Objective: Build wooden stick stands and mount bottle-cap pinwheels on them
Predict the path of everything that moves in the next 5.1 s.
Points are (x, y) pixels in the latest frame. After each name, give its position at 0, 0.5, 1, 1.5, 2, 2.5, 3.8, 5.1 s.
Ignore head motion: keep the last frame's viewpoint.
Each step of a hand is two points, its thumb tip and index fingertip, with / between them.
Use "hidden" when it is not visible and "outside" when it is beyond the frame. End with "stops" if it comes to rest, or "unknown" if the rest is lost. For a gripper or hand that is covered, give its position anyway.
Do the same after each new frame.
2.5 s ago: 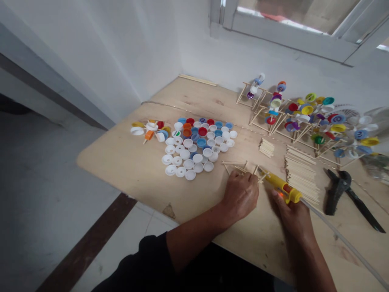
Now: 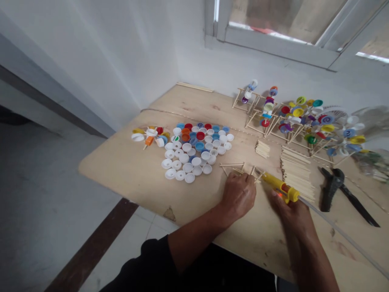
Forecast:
yellow hot glue gun: (281, 187) (299, 191) (359, 211) (341, 212) (337, 210) (338, 206) (342, 208) (342, 208)
partly built wooden stick stand: (245, 170) (246, 170) (246, 172) (246, 171) (246, 171) (246, 171) (253, 178) (248, 175)
left hand: (251, 186)/(252, 187) (253, 185)/(253, 188) (253, 185)/(252, 188) (253, 185)/(252, 189) (252, 185)/(252, 189) (253, 185)/(252, 189) (249, 175)/(249, 176) (244, 168)/(241, 169)
right hand: (273, 193)/(275, 189) (288, 196)/(288, 193) (346, 218)/(350, 212) (338, 222)/(341, 213) (344, 222)/(338, 210) (348, 218)/(341, 203) (260, 183)/(260, 190) (258, 184)/(258, 191)

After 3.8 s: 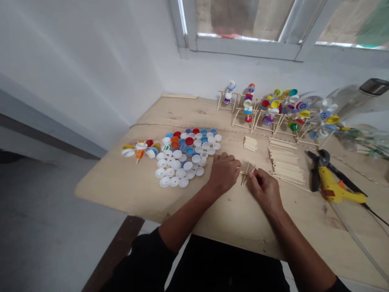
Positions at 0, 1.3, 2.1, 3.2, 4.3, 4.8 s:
left hand: (239, 169)/(240, 170) (234, 164)/(232, 165) (231, 162)/(229, 166) (238, 172)/(235, 172) (239, 163)/(238, 166) (239, 163)/(238, 166)

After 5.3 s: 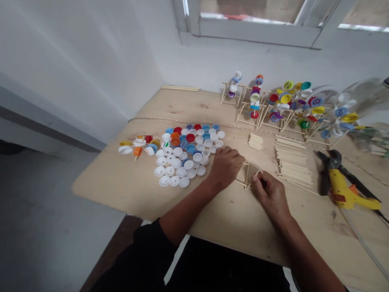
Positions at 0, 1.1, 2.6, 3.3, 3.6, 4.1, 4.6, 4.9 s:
left hand: (243, 164)/(244, 164) (237, 188)/(236, 187) (244, 170)/(247, 168) (250, 180)/(251, 183) (251, 179)/(250, 183) (251, 180)/(251, 182) (250, 180)/(251, 183) (244, 170)/(245, 171)
right hand: (253, 178)/(255, 186) (265, 190)/(263, 190) (253, 185)/(250, 183) (252, 185)/(248, 185) (252, 185)/(249, 187) stops

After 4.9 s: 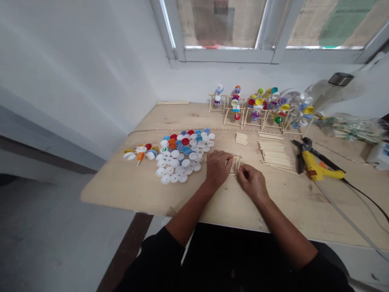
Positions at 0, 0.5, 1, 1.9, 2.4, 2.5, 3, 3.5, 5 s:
left hand: (231, 159)/(233, 160) (234, 157)/(235, 160) (234, 156)/(235, 160) (235, 156)/(235, 161) (232, 160)/(233, 161) (232, 166)/(233, 167) (234, 174)/(235, 172) stops
right hand: (239, 172)/(238, 175) (239, 172)/(239, 175) (239, 172)/(238, 175) (239, 172)/(238, 175) (239, 172)/(238, 176) (239, 172)/(239, 176) (240, 173)/(239, 175) (299, 167)/(296, 165) unknown

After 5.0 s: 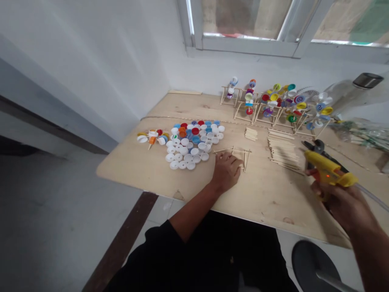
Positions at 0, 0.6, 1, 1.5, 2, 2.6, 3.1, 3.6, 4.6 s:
yellow hot glue gun: hidden (279, 177) (276, 176) (275, 174) (275, 172) (275, 174) (273, 171) (271, 170) (270, 169)
left hand: (239, 168)/(243, 166) (239, 167)/(242, 167) (240, 170)/(238, 171) (245, 172)/(240, 169) (244, 166)/(244, 160) (248, 158)/(245, 163) stops

